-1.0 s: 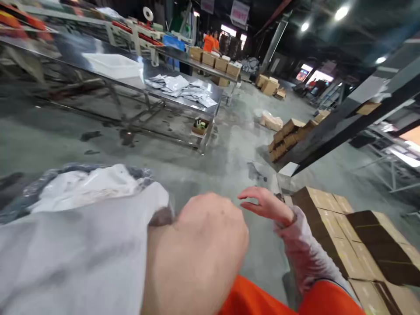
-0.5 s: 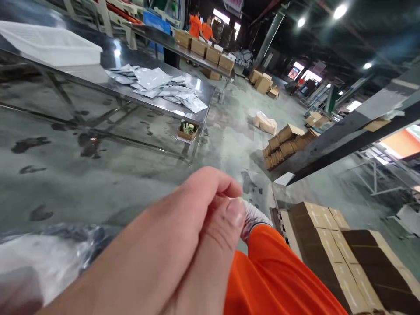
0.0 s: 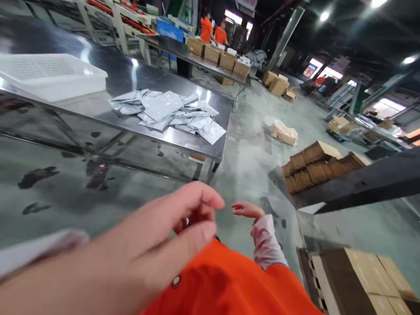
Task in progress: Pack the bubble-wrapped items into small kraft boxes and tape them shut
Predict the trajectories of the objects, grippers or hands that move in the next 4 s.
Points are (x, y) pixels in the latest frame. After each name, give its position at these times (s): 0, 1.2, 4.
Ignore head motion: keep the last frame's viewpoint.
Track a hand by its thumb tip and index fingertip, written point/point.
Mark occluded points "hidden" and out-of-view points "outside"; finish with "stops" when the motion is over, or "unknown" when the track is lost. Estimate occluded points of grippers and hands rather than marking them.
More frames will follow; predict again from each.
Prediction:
white perforated plastic basket: (52, 76) (36, 71) (55, 75)
left hand: (194, 246)/(207, 214) (77, 92)/(63, 89) unknown
right hand: (230, 203)/(229, 204) (134, 98)/(147, 102) (146, 112)/(156, 113)

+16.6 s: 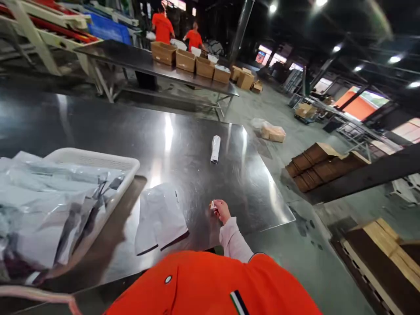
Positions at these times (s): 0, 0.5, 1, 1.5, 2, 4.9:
white plastic mailer bag: (161, 217) (161, 217) (161, 217) (161, 212) (163, 258) outside
small white and brown box: (213, 207) (207, 218) (191, 208) (172, 206) (167, 231) hidden
pile of grey mailer bags: (43, 210) (34, 213) (20, 217) (20, 217) (20, 217) hidden
right hand: (212, 200)/(214, 202) (202, 208)/(207, 214) (190, 206)/(192, 205) (173, 211)/(171, 201) (172, 235)/(163, 227) outside

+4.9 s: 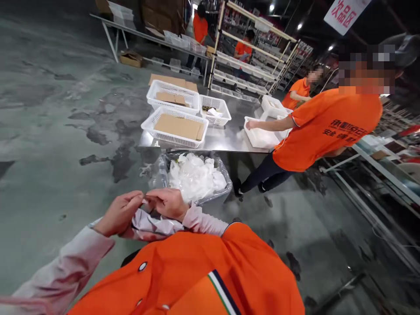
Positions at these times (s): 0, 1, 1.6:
white plastic mailer bag: (154, 227) (184, 182) (179, 177)
left hand: (146, 194)/(142, 205) (189, 165)/(188, 169) (178, 160)/(178, 161)
right hand: (148, 200)/(141, 201) (187, 168)/(187, 169) (190, 161)/(192, 162)

